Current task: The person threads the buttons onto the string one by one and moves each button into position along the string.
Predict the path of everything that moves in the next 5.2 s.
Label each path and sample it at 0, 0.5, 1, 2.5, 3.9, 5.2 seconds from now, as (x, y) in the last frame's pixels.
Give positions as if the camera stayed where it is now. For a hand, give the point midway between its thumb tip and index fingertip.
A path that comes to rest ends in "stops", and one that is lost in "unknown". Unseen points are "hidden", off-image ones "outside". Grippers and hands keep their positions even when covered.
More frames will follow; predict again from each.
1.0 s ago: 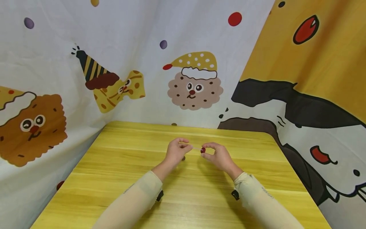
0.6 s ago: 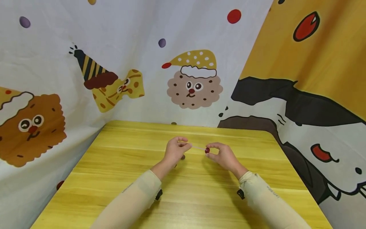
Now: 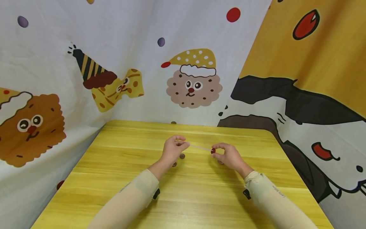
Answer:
thin translucent string: (201, 148) (203, 150) (204, 152) (204, 155) (193, 147) (193, 148)
red button: (213, 151) (216, 154) (219, 158) (219, 161) hidden hidden
right hand: (213, 152) (217, 154) (219, 158) (225, 154) (192, 147) (195, 150)

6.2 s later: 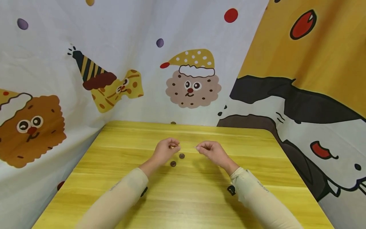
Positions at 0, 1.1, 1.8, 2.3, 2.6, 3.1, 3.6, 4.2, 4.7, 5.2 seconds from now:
brown button: (182, 156) (182, 156) (182, 156) (183, 156) (183, 156) (180, 145) (184, 139) (189, 143) stops
left hand: (181, 147) (183, 156) (184, 158) (185, 159) (184, 157) (181, 145) (185, 138) (190, 143) stops

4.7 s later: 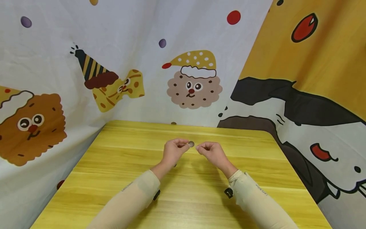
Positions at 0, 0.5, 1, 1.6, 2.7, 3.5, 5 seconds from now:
brown button: (191, 144) (191, 145) (194, 145) (195, 146) (195, 148) (193, 152) (200, 152)

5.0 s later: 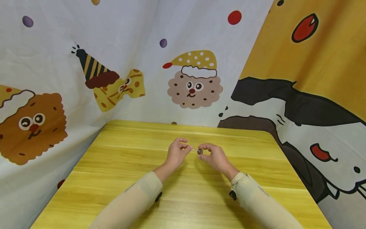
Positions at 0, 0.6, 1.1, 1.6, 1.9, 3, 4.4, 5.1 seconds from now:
brown button: (200, 151) (215, 154) (217, 159) (219, 160) (219, 159) hidden hidden hidden
left hand: (191, 145) (190, 146) (184, 144) (182, 142) (182, 142) (184, 144) (185, 143) (174, 164)
right hand: (200, 152) (214, 155) (217, 160) (219, 162) (219, 162) (201, 147) (193, 149) (194, 150)

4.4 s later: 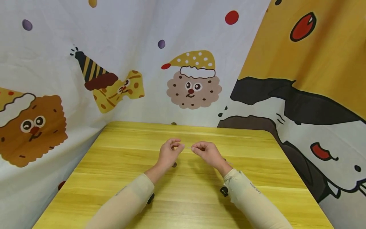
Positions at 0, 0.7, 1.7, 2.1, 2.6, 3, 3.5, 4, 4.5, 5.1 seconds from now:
dark brown button: (174, 165) (174, 165) (174, 165) (175, 159) (181, 145) (185, 146) (186, 146) (187, 146) (189, 148) (189, 149)
left hand: (184, 144) (174, 164) (176, 166) (176, 158) (180, 145) (183, 146) (185, 146) (186, 147) (188, 148) (189, 149)

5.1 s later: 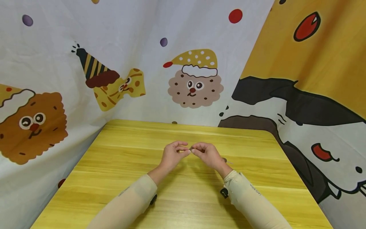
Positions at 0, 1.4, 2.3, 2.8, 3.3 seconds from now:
dark brown button: (190, 149) (189, 152) (203, 154) (215, 159) (216, 161)
left hand: (190, 148) (188, 146) (185, 146) (181, 146) (179, 146)
right hand: (192, 151) (189, 152) (202, 156) (214, 161) (216, 163)

